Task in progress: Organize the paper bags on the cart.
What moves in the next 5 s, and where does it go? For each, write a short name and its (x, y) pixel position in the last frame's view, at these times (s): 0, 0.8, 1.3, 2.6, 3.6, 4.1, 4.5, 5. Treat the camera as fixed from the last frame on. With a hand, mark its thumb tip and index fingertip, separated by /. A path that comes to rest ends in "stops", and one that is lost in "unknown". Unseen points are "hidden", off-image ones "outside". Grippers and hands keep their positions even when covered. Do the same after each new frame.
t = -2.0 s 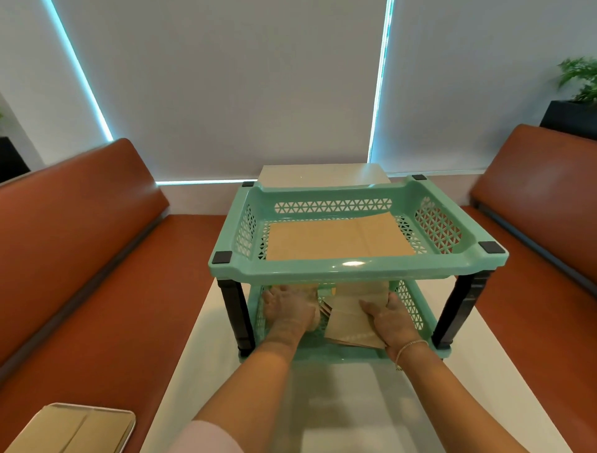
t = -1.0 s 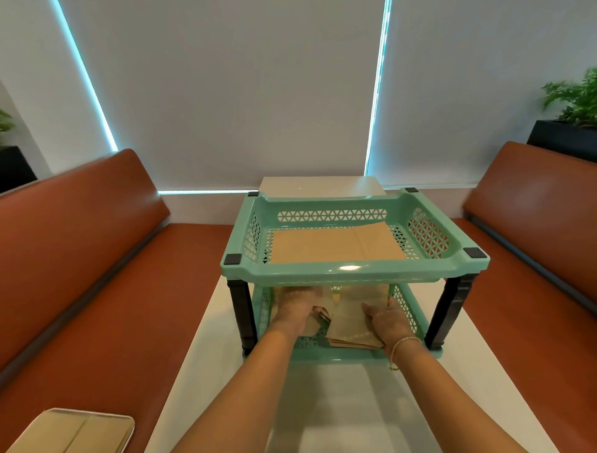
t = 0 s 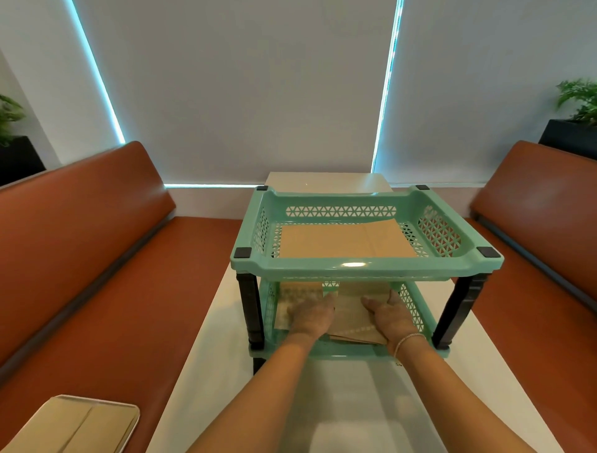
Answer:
stack of small brown paper bags: (294, 305) (309, 305) (294, 306) (314, 309) (304, 301) (310, 304) (312, 309) (298, 306)
left hand: (327, 295)/(323, 301) (303, 305)/(290, 296) (347, 304)/(337, 299) (306, 286)/(302, 289) (325, 302)/(287, 291) (302, 305)/(287, 289) (302, 282)/(311, 282) (356, 298)/(335, 295)
right hand: (360, 298)/(367, 290) (363, 301)/(369, 293) (383, 283)/(372, 292) (371, 297)/(373, 293) (357, 294)/(368, 287) (359, 297)/(370, 290) (371, 295)/(374, 289) (354, 290)/(364, 287)

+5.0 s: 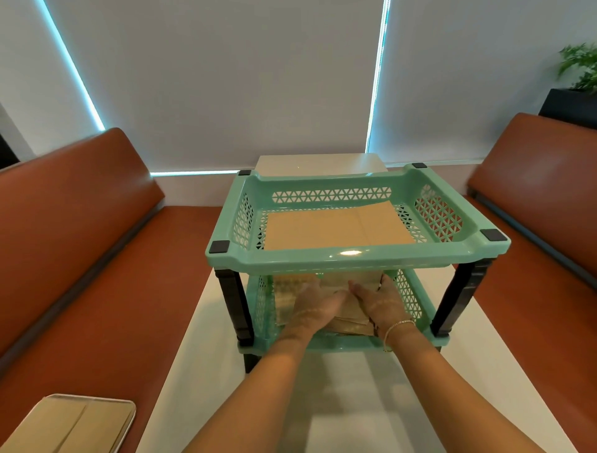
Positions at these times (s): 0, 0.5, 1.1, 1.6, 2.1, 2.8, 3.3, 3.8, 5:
stack of small brown paper bags: (289, 297) (300, 292) (301, 293) (304, 293) (314, 288) (297, 288) (293, 290) (319, 291) (311, 295)
stack of small brown paper bags: (353, 305) (347, 304) (347, 304) (347, 304) (348, 307) (345, 307) (350, 306) (344, 314) (379, 308)
left hand: (350, 287)/(329, 283) (310, 306)/(276, 288) (302, 306)/(276, 287) (290, 285)/(285, 280) (309, 275)/(297, 276) (306, 279)/(284, 282) (283, 279)/(277, 282) (307, 270)/(298, 273) (296, 301)/(289, 276)
right hand: (348, 279)/(359, 274) (351, 283)/(365, 272) (350, 286)/(365, 275) (349, 287)/(364, 275) (366, 279)/(371, 276) (352, 278)/(360, 269) (356, 281)/(363, 275) (351, 276)/(357, 271) (325, 305)/(329, 281)

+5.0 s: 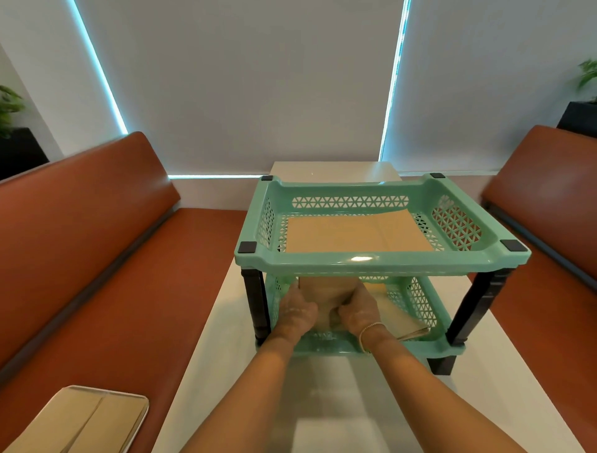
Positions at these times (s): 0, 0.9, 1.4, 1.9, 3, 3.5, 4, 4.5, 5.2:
stack of small brown paper bags: (326, 299) (325, 299) (317, 305) (312, 306) (304, 307) stops
stack of small brown paper bags: (396, 316) (396, 316) (396, 316) (396, 316) (373, 312) (376, 314) (374, 308) (353, 310) (352, 313)
left hand: (312, 304)/(305, 280) (311, 304)/(301, 283) (300, 312)/(298, 315) (300, 311)/(296, 314) (334, 301)/(333, 303) (367, 318)/(362, 326) (367, 307)/(348, 307) (325, 281)/(315, 279) (325, 292)/(308, 277)
right hand: (340, 309)/(344, 286) (337, 314)/(338, 297) (333, 319)/(338, 308) (333, 315)/(337, 313) (372, 287)/(378, 280) (389, 305)/(397, 301) (379, 302)/(394, 282) (377, 293)/(387, 293) (390, 301)/(384, 293)

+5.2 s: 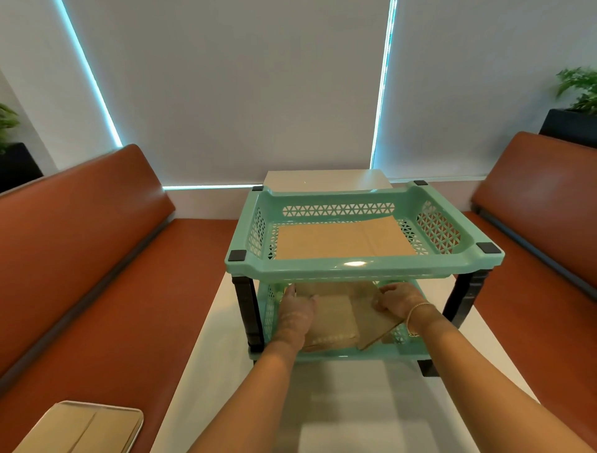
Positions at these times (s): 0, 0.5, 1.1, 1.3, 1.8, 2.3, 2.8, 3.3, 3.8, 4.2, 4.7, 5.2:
stack of small brown paper bags: (343, 318) (345, 312) (349, 308) (350, 299) (352, 309) (346, 304) (335, 301) (324, 305) (342, 304) (352, 305) (368, 302) (367, 305)
left hand: (317, 297)/(300, 284) (316, 284)/(313, 287) (324, 290)/(316, 277) (320, 304)/(314, 291) (321, 312)/(317, 294) (316, 295)/(318, 292) (324, 296)/(316, 286) (310, 300)/(306, 288) (324, 298)/(322, 289) (341, 304)/(334, 294) (345, 312)/(345, 302) (346, 316)/(343, 305)
right hand: (380, 304)/(374, 297) (367, 280)/(368, 283) (370, 305)/(377, 281) (388, 293)/(389, 276) (384, 315)/(391, 289) (383, 299)/(374, 297) (364, 291)/(357, 311) (356, 337)/(376, 321) (367, 292)/(363, 301) (354, 292)/(359, 290) (380, 312)/(374, 297) (388, 309)/(381, 300)

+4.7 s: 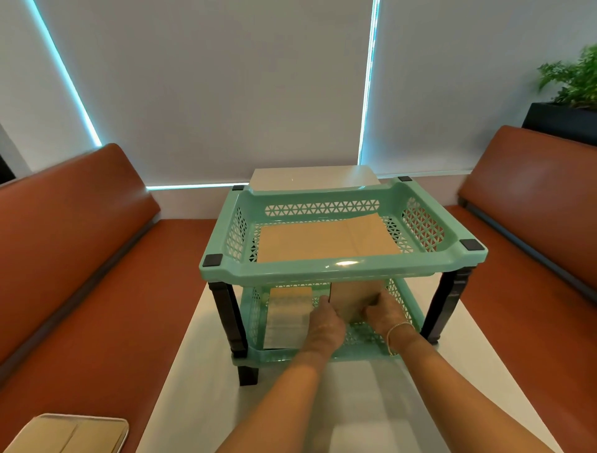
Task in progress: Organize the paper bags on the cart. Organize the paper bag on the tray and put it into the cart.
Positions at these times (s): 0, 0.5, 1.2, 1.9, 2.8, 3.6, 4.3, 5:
stack of small brown paper bags: (354, 301) (353, 304) (350, 312) (351, 311) (349, 305) stops
left hand: (332, 313)/(332, 301) (333, 316)/(329, 304) (330, 320)/(324, 314) (332, 325)/(329, 319) (312, 339)/(318, 328) outside outside outside
right hand: (367, 311)/(361, 295) (375, 308)/(368, 299) (379, 319)/(382, 316) (382, 320)/(381, 315) (341, 327)/(338, 311) outside outside outside

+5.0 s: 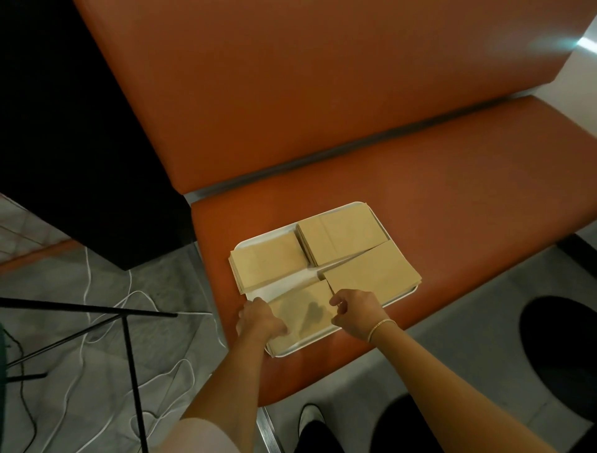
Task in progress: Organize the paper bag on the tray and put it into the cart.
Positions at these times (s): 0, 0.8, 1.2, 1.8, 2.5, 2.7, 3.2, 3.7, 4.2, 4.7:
thick stack of brown paper bags: (300, 316) outside hidden hidden hidden hidden hidden hidden hidden hidden
left hand: (289, 330)/(262, 308) (472, 437)/(473, 397) unknown
right hand: (332, 315)/(328, 300) outside unknown

